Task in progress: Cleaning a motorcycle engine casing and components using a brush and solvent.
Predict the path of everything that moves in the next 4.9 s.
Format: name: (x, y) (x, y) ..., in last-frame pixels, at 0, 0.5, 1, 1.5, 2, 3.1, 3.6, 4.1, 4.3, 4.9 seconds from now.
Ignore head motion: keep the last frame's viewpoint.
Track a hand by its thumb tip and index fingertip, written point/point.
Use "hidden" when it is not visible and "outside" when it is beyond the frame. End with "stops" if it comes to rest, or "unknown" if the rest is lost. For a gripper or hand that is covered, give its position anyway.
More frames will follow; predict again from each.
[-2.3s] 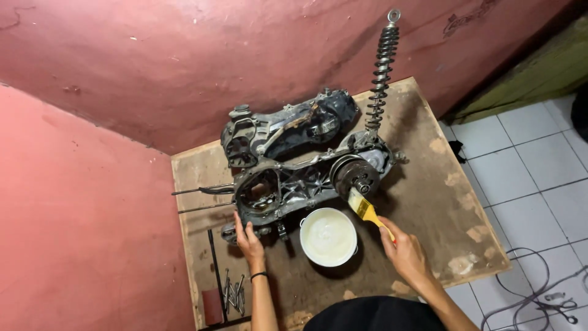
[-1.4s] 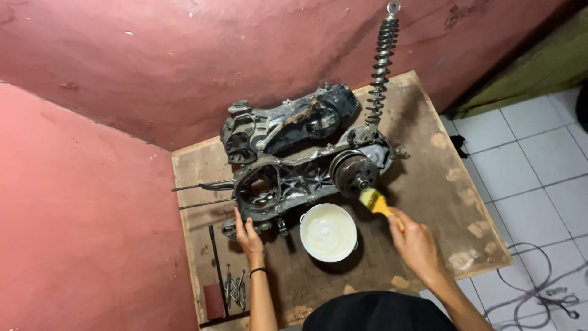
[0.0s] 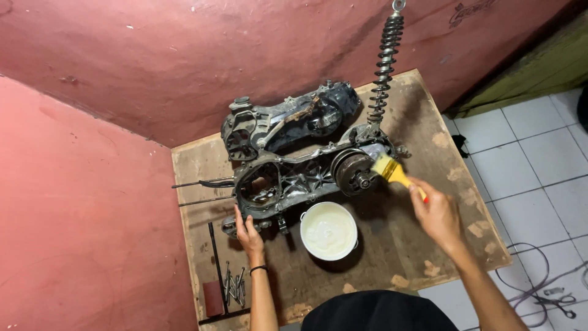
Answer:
yellow paintbrush with red tip: (397, 175) (375, 139) (361, 132) (363, 133) (365, 137) (386, 126) (387, 148) (371, 134) (384, 137) (392, 140)
left hand: (249, 216)/(236, 204) (249, 217)/(237, 204) (250, 218)/(237, 205) (251, 218)/(238, 205) (250, 219)/(237, 206) (252, 218)/(237, 206) (266, 213)/(242, 204) (354, 184)/(339, 163) (342, 186)/(331, 174) (345, 188)/(336, 183)
right hand: (412, 190)/(410, 181) (383, 119)/(387, 125) (359, 117)/(365, 116) (362, 126)/(361, 128) (376, 123)/(372, 124) (394, 119)/(391, 117) (389, 137)/(391, 135) (372, 126)/(373, 126) (388, 126)/(391, 127) (390, 126)/(392, 127)

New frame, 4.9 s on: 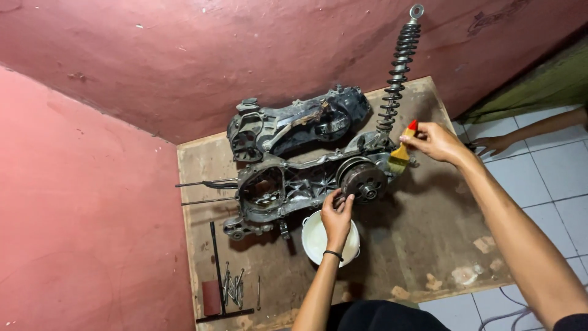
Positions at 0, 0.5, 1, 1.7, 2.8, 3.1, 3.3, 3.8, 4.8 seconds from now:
yellow paintbrush with red tip: (402, 150) (366, 141) (359, 148) (398, 186) (342, 239) (349, 228) (339, 246) (386, 163) (403, 168)
left hand: (351, 197)/(342, 190) (351, 198)/(342, 189) (351, 197)/(341, 189) (349, 193)/(337, 187) (353, 199)/(342, 185) (351, 199)/(341, 186) (351, 200)/(340, 184) (355, 202)/(342, 186) (345, 183)/(342, 178)
right hand: (401, 136)/(403, 137) (361, 120)/(368, 125) (359, 133)/(357, 132) (412, 185)/(408, 179) (352, 232)/(352, 231) (354, 230)/(354, 228) (350, 240)/(350, 237) (404, 152)/(403, 148) (409, 160)/(409, 161)

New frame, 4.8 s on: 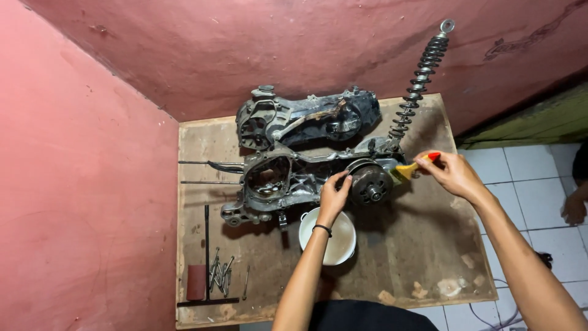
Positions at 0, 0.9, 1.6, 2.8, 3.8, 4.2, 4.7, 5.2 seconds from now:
yellow paintbrush with red tip: (411, 168) (385, 146) (373, 146) (417, 163) (388, 215) (356, 211) (343, 212) (335, 209)
left hand: (351, 177)/(347, 172) (347, 177)/(341, 171) (346, 177)/(343, 172) (343, 171)/(346, 179) (327, 171)/(338, 172) (329, 172)/(338, 173) (330, 178)/(330, 174) (330, 173)/(335, 170)
right hand: (419, 161)/(417, 162) (381, 144)/(385, 139) (380, 139)/(384, 135) (436, 163)/(429, 161) (402, 224)/(390, 219) (351, 220)/(346, 223) (342, 218)/(336, 219) (328, 219)/(323, 217)

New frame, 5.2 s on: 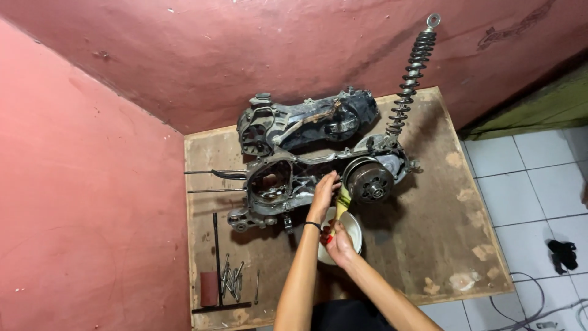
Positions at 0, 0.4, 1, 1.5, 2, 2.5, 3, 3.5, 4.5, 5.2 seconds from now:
yellow paintbrush with red tip: (340, 211) (332, 202) (337, 230) (339, 231) (307, 198) (289, 222) (291, 225) (271, 225) (256, 226) (246, 220)
left hand: (332, 175)/(336, 172) (321, 177)/(326, 173) (311, 234)/(307, 228) (296, 233)/(290, 227) (286, 232)/(281, 226) (276, 232)/(284, 226) (273, 226)/(285, 219) (257, 230)/(266, 223) (233, 234)/(244, 225) (231, 230)/(244, 221)
right hand: (334, 220)/(329, 219) (341, 218)/(333, 223) (346, 233)/(348, 233) (354, 239)/(354, 242) (311, 203)/(315, 198) (298, 239)/(292, 227) (301, 245)/(294, 232) (278, 235)/(276, 224) (268, 240)/(261, 230) (251, 228)/(251, 220)

